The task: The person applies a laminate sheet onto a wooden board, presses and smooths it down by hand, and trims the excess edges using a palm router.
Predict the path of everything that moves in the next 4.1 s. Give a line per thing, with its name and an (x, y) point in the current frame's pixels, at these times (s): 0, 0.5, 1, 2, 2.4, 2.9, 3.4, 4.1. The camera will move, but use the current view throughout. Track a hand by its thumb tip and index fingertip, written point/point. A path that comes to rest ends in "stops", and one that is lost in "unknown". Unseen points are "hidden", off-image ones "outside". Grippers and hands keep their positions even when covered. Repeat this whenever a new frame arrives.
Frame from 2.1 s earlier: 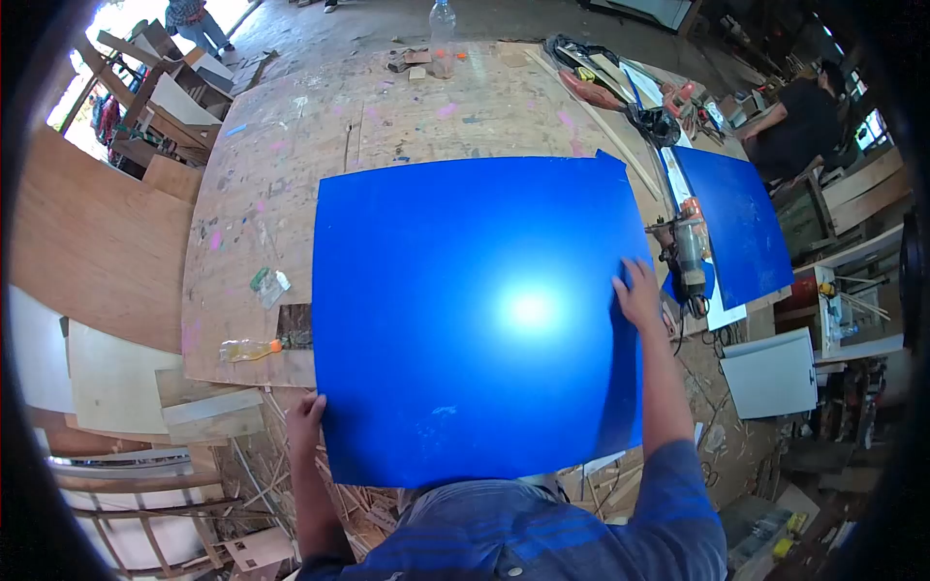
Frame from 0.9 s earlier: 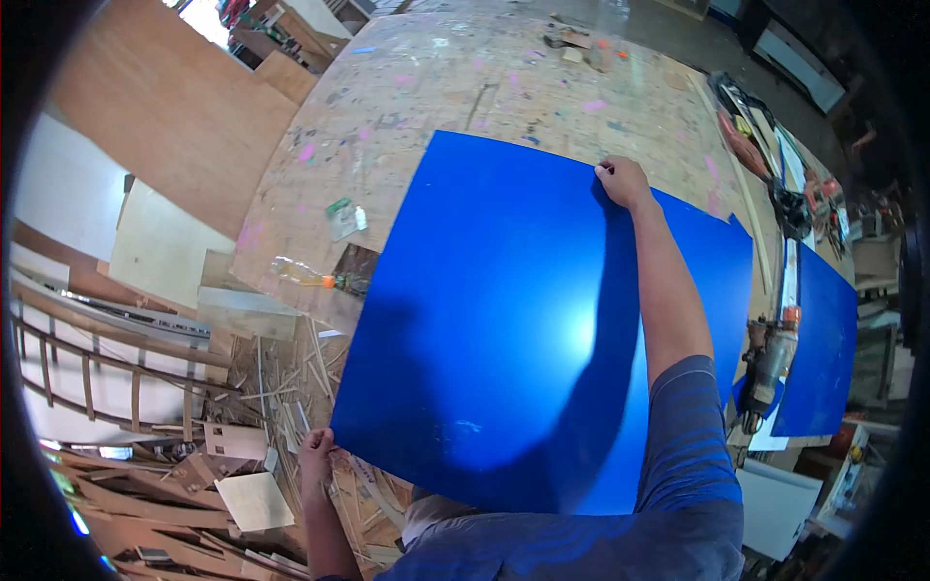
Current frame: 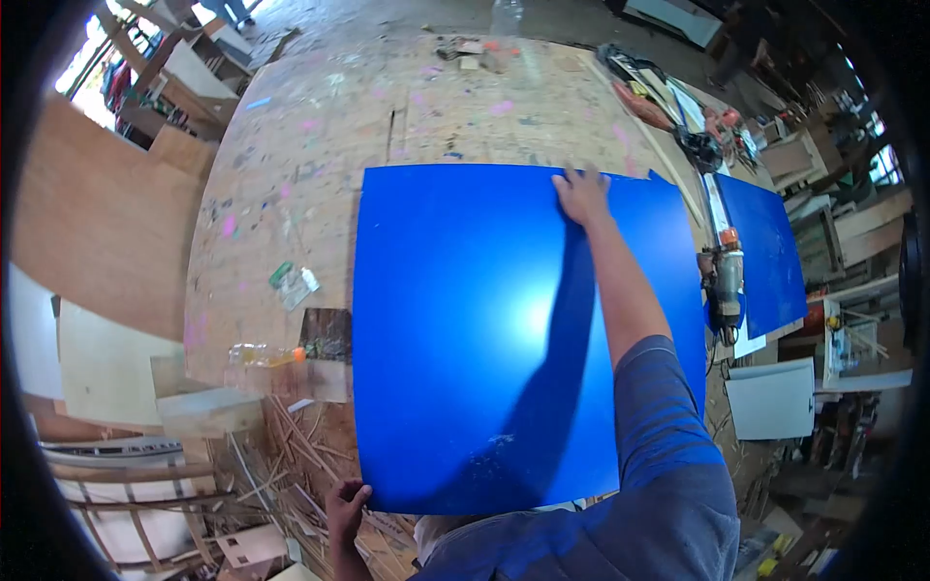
large blue laminate sheet: (523, 331) (558, 321) (584, 342) (557, 387) (551, 367) (557, 379) (545, 356) (552, 348)
left hand: (368, 489)/(364, 484) (352, 408)/(351, 408) (345, 404)/(348, 404) (364, 484)/(364, 478) (355, 472)/(361, 473) (364, 449)/(361, 454) (362, 447)/(363, 457) (367, 368)/(351, 369)
right hand: (556, 178)/(566, 161) (677, 229)/(678, 234) (701, 344)/(697, 349) (604, 444)/(649, 416) (376, 497)/(377, 453) (621, 422)/(667, 391) (419, 430)/(448, 376) (668, 324)/(708, 309)

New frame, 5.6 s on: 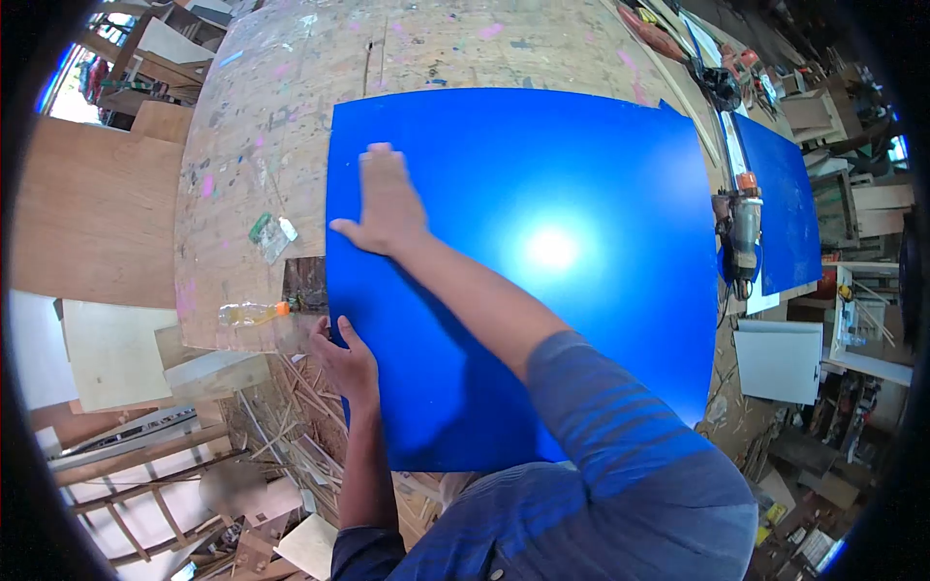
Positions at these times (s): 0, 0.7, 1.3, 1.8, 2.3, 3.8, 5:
large blue laminate sheet: (523, 266) (511, 267) (505, 247) (499, 261) (496, 266) (536, 275) (532, 264)
left hand: (339, 320)/(322, 321) (340, 319)/(329, 323) (340, 320)/(325, 320) (323, 330)/(290, 329) (366, 456)/(347, 444) (376, 378)/(336, 361) (500, 241)/(437, 187)
right hand: (336, 220)/(370, 153) (646, 124)/(692, 123) (332, 151)/(365, 92) (302, 256)/(303, 190) (305, 292)/(309, 225) (503, 423)/(564, 384) (656, 167)/(711, 175)

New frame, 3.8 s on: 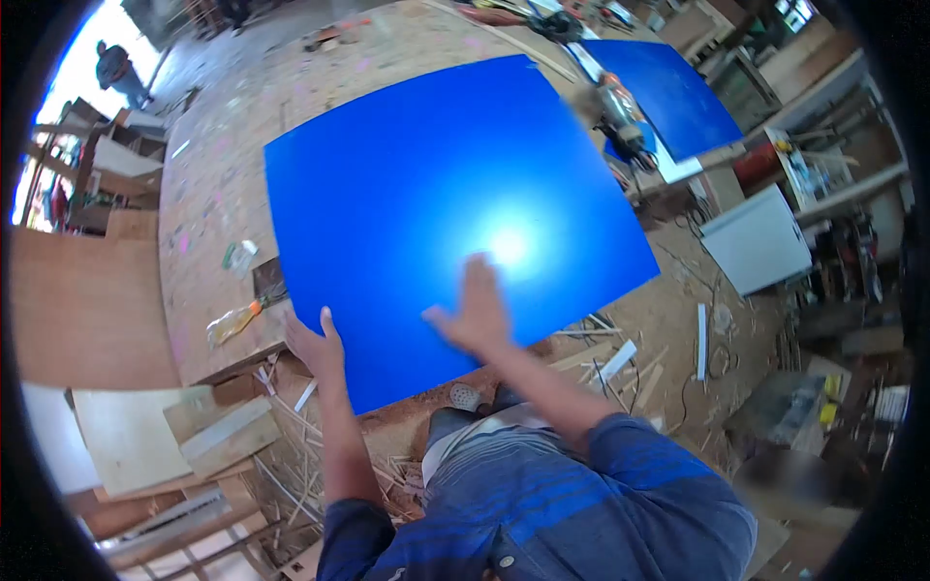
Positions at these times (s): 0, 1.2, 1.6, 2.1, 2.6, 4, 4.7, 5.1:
left hand: (324, 310)/(291, 305) (390, 181)/(335, 159) (391, 178)/(335, 158) (388, 178)/(334, 162) stops
right hand: (432, 309)/(475, 260) (495, 92)/(548, 79) (471, 57)/(514, 41) (550, 150)/(592, 124) (578, 240)/(631, 215) (538, 290)/(562, 244) (412, 79)/(444, 54) (488, 175)/(517, 136)

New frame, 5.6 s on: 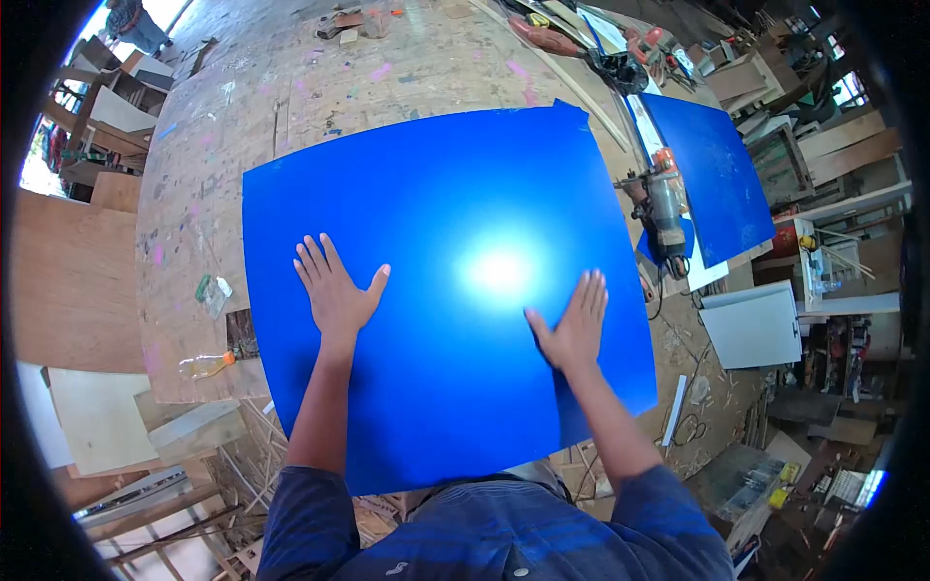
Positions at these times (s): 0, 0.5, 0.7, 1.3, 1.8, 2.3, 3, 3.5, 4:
left hand: (383, 265)/(319, 234) (380, 263)/(325, 230) (377, 263)/(324, 232) (379, 264)/(323, 231) (379, 260)/(326, 228) (371, 285)/(319, 250) (309, 354)/(258, 346) (309, 357)/(252, 349) (254, 394)/(225, 381)
right hand: (530, 311)/(591, 275) (481, 123)/(530, 98) (520, 206)/(569, 170) (576, 278)/(635, 252) (533, 135)/(577, 107) (600, 386)/(649, 356) (523, 142)/(574, 117) (278, 207)/(309, 146) (259, 392)/(247, 332)

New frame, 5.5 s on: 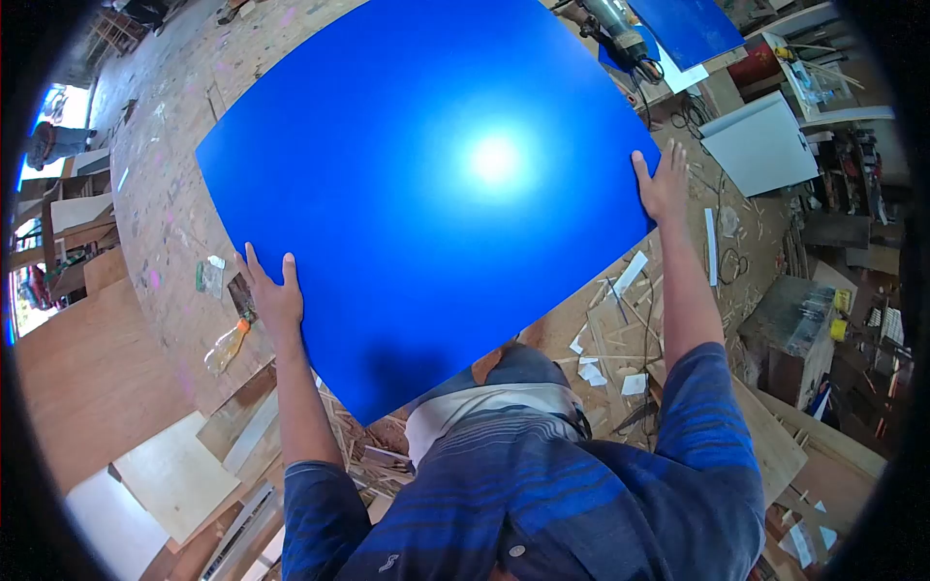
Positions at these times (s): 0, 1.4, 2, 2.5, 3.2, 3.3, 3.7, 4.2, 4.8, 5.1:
large blue laminate sheet: (424, 182) (430, 176) (432, 169) (429, 162) (433, 149) stops
left hand: (287, 255)/(245, 244) (269, 262)/(233, 269) (258, 272)/(239, 274) (245, 280)/(245, 270) (254, 278)/(267, 262) (234, 293)/(258, 265) (231, 306)/(260, 274) (271, 289)/(254, 281) (290, 277)/(255, 252) (321, 266)/(267, 241)
right hand: (634, 154)/(676, 140) (243, 144)/(291, 76) (319, 343)/(327, 283) (243, 226)/(240, 181) (290, 334)/(268, 296) (332, 404)/(308, 365) (241, 294)/(223, 252) (190, 182)/(191, 141) (323, 394)/(311, 348) (398, 305)/(455, 244)

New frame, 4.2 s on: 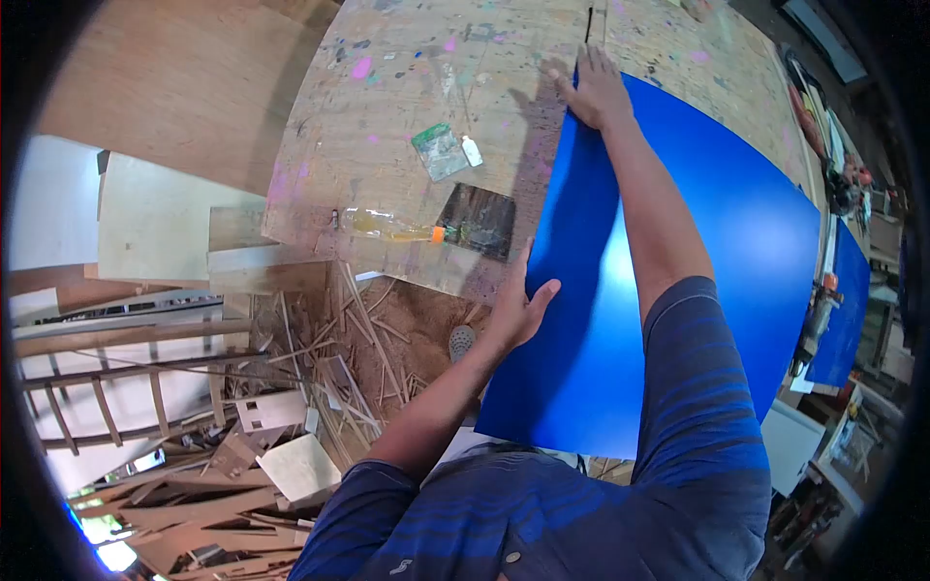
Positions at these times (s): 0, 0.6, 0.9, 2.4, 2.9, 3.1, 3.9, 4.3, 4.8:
left hand: (557, 285)/(526, 241) (609, 321)/(604, 263) (617, 325)/(613, 262) (703, 355)/(695, 301) (711, 342)/(711, 288) (709, 340)/(711, 288) (711, 339)/(715, 289) (709, 336)/(712, 287) (707, 337)/(714, 296)
right hand: (553, 76)/(586, 46) (499, 401)/(540, 367) (622, 399)/(683, 400) (728, 365)/(767, 364) (776, 184)/(806, 187) (780, 185)/(805, 179) (798, 289)/(822, 289) (804, 193)/(827, 195) (787, 350)/(812, 344)

